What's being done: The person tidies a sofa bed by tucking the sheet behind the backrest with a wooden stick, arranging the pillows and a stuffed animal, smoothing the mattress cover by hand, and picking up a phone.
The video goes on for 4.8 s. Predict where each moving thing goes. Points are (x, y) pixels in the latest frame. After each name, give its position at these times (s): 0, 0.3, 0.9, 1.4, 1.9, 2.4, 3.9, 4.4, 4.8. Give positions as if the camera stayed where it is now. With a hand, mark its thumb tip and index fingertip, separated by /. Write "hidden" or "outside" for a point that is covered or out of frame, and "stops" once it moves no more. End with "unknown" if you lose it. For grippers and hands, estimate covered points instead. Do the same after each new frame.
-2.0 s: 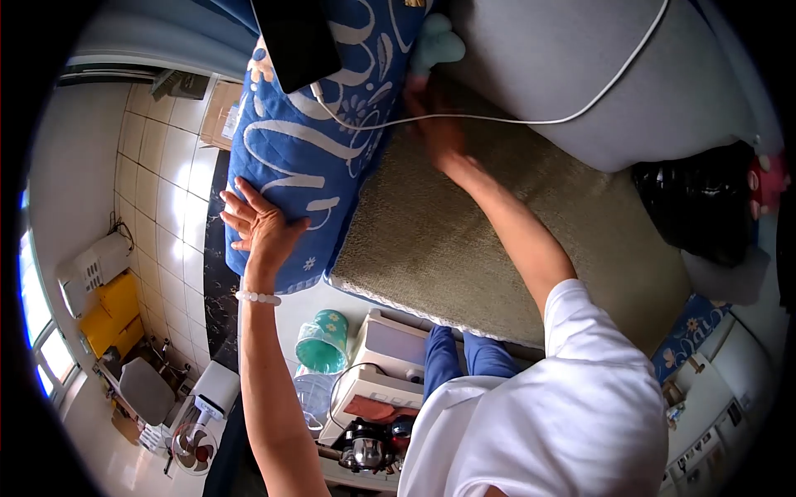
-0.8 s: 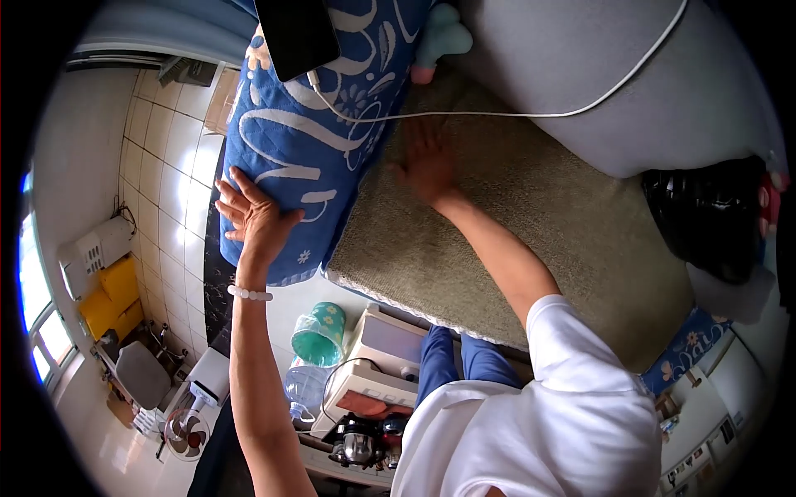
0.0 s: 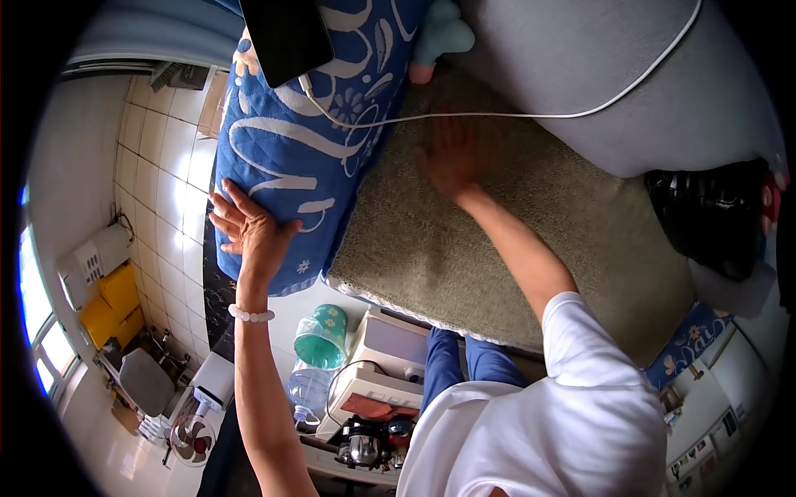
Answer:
left hand: (294, 223)/(225, 181) (292, 223)/(225, 182) (295, 225)/(224, 182) (298, 229)/(223, 182) (292, 218)/(220, 182) (294, 235)/(238, 197) (322, 285)/(323, 286) (321, 281)/(320, 274) (321, 289)/(320, 274)
right hand: (425, 149)/(441, 112) (447, 129)/(457, 94) (368, 225)/(375, 209) (358, 208)/(370, 197) (340, 223)/(346, 210) (389, 336)/(390, 317) (488, 338)/(483, 338) (598, 234)/(615, 232) (588, 176)/(615, 172)

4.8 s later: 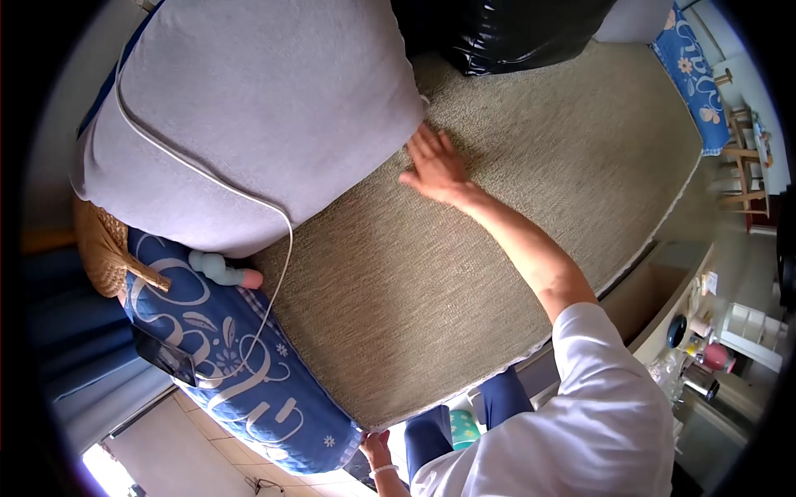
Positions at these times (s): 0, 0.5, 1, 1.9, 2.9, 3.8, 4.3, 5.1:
black smartphone with white charging cable: (164, 355) (164, 355) (164, 355) (164, 355) (164, 355) (157, 355) (154, 385) hidden
left hand: (378, 433)/(370, 425) (379, 432)/(370, 422) (376, 429)/(371, 422) (424, 434)/(401, 410) outside outside (286, 494)/(282, 485) (240, 437)/(218, 417)
right hand: (402, 166)/(414, 126) (302, 265)/(303, 225) (326, 372)/(307, 354) (521, 356)/(527, 335) (480, 387)/(485, 381) (181, 399)/(144, 366) (176, 424)/(130, 379) unknown

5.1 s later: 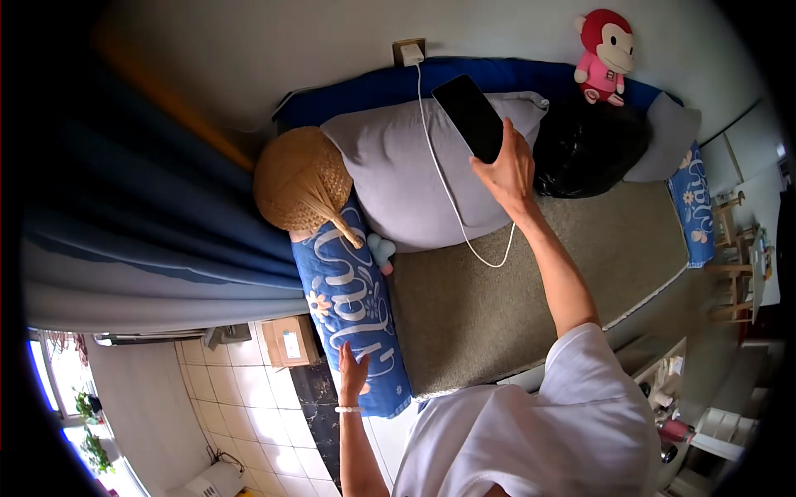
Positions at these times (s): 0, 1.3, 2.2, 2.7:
left hand: (366, 356)/(347, 341) (375, 364)/(355, 346) (378, 398)/(365, 386) (392, 436)/(385, 431)
right hand: (480, 156)/(508, 120) (465, 145)/(494, 115) (491, 205)/(516, 179) (443, 317)/(442, 295)

